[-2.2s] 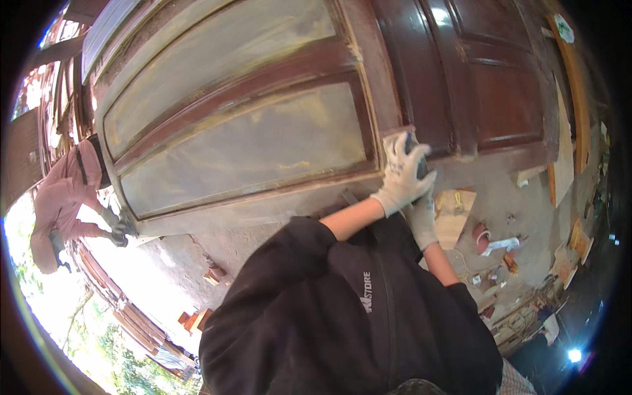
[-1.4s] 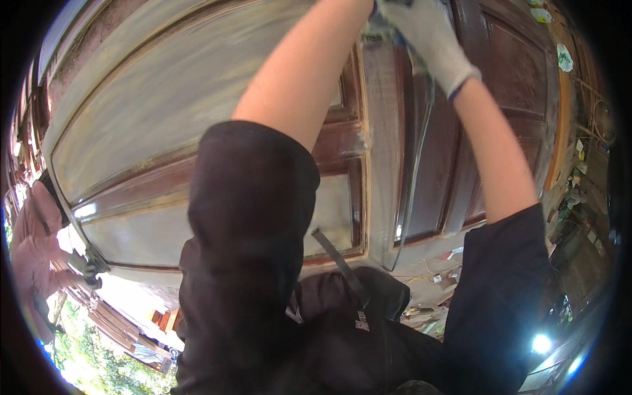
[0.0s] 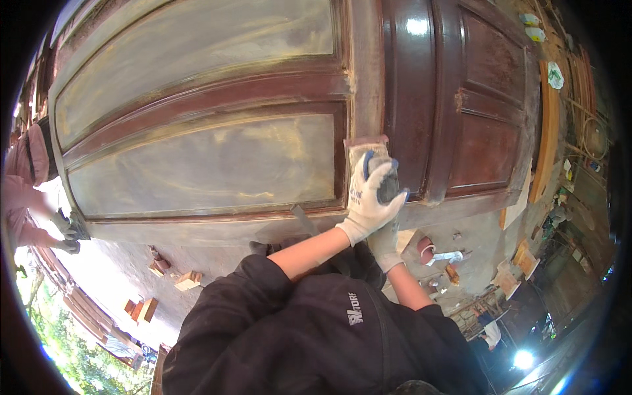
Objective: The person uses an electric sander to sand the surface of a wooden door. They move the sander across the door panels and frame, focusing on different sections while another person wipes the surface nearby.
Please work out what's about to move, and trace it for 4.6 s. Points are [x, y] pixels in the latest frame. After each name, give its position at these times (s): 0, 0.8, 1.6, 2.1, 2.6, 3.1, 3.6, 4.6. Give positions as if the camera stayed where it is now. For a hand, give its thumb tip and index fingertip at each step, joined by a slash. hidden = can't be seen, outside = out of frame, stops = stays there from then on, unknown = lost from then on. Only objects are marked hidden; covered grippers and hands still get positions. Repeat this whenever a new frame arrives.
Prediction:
blue-grey electric sander: [380, 178] [386, 18] [393, 35] [397, 126] [380, 20] [386, 81] [396, 63] [388, 162]
left hand: [403, 190]/[391, 160] outside [432, 36]/[388, 1] [422, 138]/[388, 99] outside [416, 92]/[379, 51] [427, 69]/[388, 29] [409, 179]/[387, 139]
right hand: [365, 210]/[398, 189] [373, 19]/[397, 15] [387, 67]/[411, 55] [395, 159]/[406, 140] [365, 19]/[391, 12] [370, 127]/[403, 102] [384, 104]/[409, 83] [368, 196]/[403, 177]

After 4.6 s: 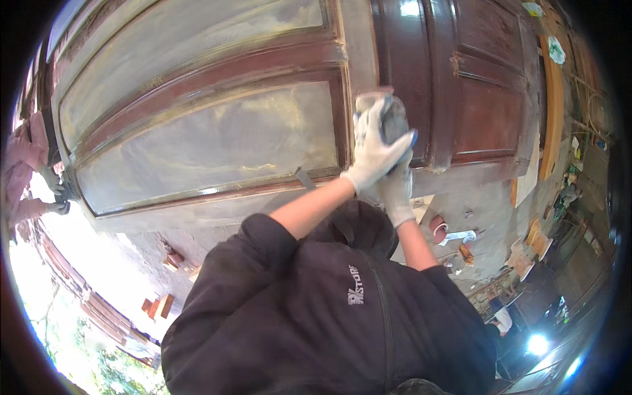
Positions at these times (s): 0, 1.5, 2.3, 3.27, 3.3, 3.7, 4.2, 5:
blue-grey electric sander: [388, 122] [405, 191] [250, 213] [388, 197] [378, 196] [388, 208] [396, 213] [402, 212]
left hand: [410, 137]/[384, 99] [398, 173]/[391, 168] [219, 201]/[220, 191] [379, 171]/[377, 166] [362, 170]/[361, 164] [380, 190]/[374, 180] [400, 194]/[396, 188] [408, 189]/[405, 183]
right hand: [372, 160]/[405, 139] [398, 205]/[409, 178] [249, 226]/[240, 215] [389, 210]/[400, 185] [376, 210]/[387, 185] [394, 228]/[401, 196] [392, 234]/[409, 211] [397, 229]/[406, 226]

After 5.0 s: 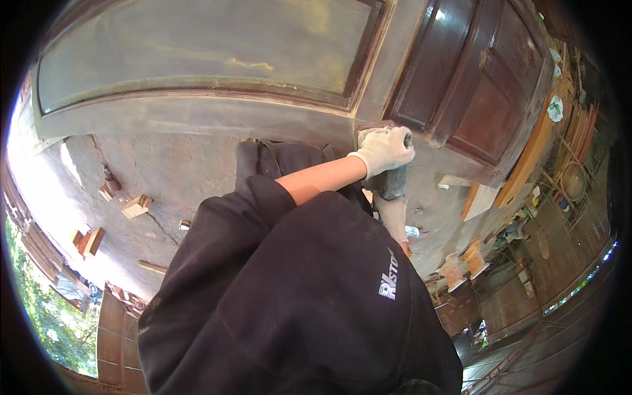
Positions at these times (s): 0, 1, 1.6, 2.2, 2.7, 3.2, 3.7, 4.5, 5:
blue-grey electric sander: [389, 168] [252, 131] [444, 163] [338, 152] [345, 140] [472, 173] [389, 142] [446, 172] [444, 169]
left hand: [409, 142]/[404, 137] [215, 103]/[222, 98] [442, 144]/[436, 141] [311, 126]/[316, 118] [309, 117]/[310, 106] [480, 171]/[475, 165] [376, 121]/[368, 116] [447, 153]/[440, 148] [447, 147]/[440, 145]
right hand: [377, 187]/[385, 187] [284, 151]/[285, 113] [436, 180]/[454, 151] [336, 172]/[340, 144] [350, 164]/[350, 139] [461, 182]/[473, 164] [386, 157]/[391, 133] [446, 182]/[453, 155] [446, 179]/[453, 150]

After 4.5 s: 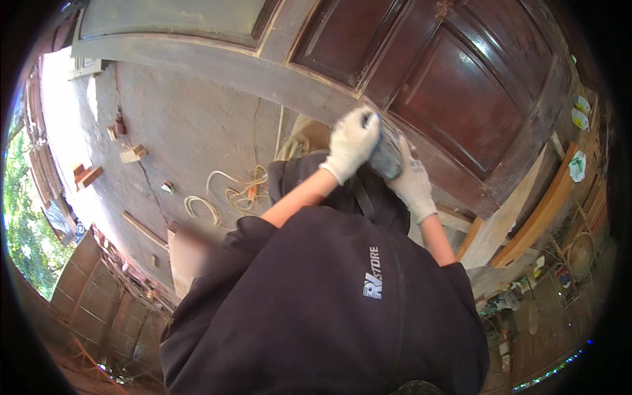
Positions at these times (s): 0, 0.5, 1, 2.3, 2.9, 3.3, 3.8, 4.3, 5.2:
blue-grey electric sander: [382, 150] [379, 144] [367, 134] [382, 142] [376, 155] [382, 163] [378, 157] [369, 153] [404, 90]
left hand: [375, 112]/[372, 111] [373, 103]/[372, 107] [365, 102]/[363, 103] [383, 106]/[378, 107] [378, 117]/[372, 115] [387, 128]/[380, 126] [390, 125]/[381, 124] [380, 122]/[373, 120] [440, 65]/[428, 54]
right hand: [389, 171]/[402, 133] [389, 166]/[403, 127] [377, 165]/[392, 126] [383, 170]/[403, 135] [378, 175]/[397, 140] [379, 184]/[402, 149] [376, 182]/[399, 151] [372, 178]/[394, 143] [384, 98]/[396, 92]

